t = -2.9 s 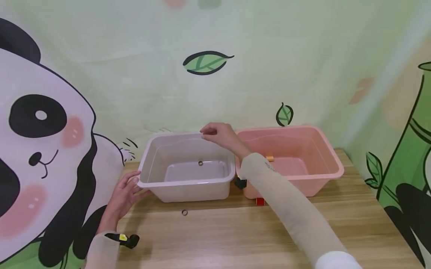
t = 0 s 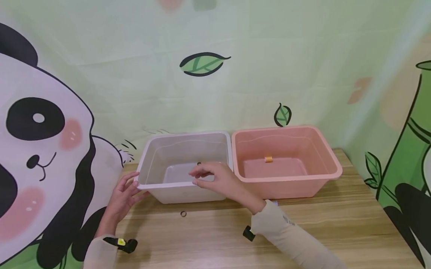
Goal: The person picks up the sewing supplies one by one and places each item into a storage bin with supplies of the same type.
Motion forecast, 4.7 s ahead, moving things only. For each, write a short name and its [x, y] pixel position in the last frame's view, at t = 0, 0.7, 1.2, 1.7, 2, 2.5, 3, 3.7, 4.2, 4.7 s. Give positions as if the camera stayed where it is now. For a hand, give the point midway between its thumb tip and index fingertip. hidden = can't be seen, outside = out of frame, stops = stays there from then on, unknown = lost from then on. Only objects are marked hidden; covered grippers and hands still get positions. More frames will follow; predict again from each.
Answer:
right hand: [191, 175] [191, 178] [190, 182] [190, 189] [188, 193] [189, 194] [190, 195] [194, 195] [192, 201] [190, 203]

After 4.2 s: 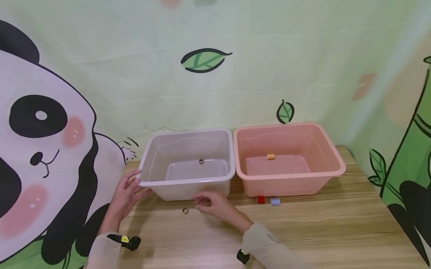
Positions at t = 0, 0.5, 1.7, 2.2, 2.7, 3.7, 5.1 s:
metal ring thimble: [185, 211] [185, 211] [185, 211] [185, 210] [186, 210] [189, 212] [195, 209]
right hand: [193, 198] [192, 200] [188, 205] [186, 205] [186, 205] [189, 207] [195, 204]

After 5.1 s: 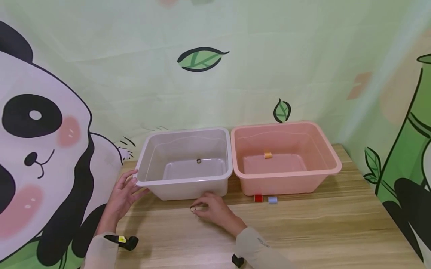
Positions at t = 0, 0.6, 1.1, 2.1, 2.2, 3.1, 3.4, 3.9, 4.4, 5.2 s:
metal ring thimble: [193, 208] [195, 204] [194, 203] [193, 201] [193, 201] [194, 200] [194, 200] [192, 200] [193, 198] [196, 192]
right hand: [193, 203] [194, 199] [194, 198] [193, 197] [193, 197] [194, 195] [194, 195] [194, 195] [193, 193] [195, 187]

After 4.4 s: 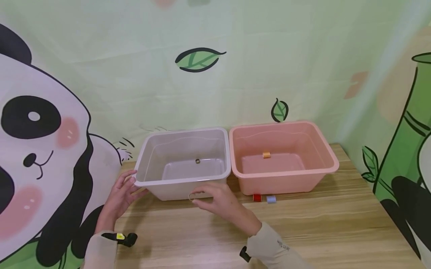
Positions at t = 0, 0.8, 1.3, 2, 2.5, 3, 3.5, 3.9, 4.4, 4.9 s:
metal ring thimble: [191, 197] [194, 191] [196, 187] [198, 184] [199, 177] [202, 169] [204, 166] [203, 164] [203, 162] [203, 160]
right hand: [192, 193] [194, 187] [195, 184] [197, 181] [197, 174] [200, 168] [202, 165] [202, 163] [201, 161] [201, 159]

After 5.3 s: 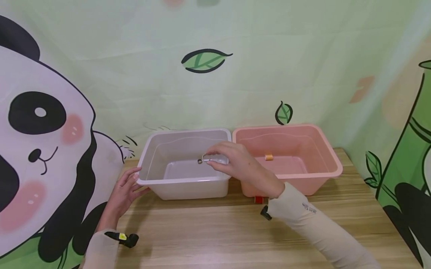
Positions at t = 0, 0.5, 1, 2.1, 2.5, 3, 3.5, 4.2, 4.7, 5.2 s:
metal ring thimble: [205, 158] [205, 155] [204, 152] [204, 145] [205, 141] [205, 139] [206, 137] stops
right hand: [204, 157] [204, 155] [203, 151] [203, 146] [205, 142] [205, 140] [205, 138] stops

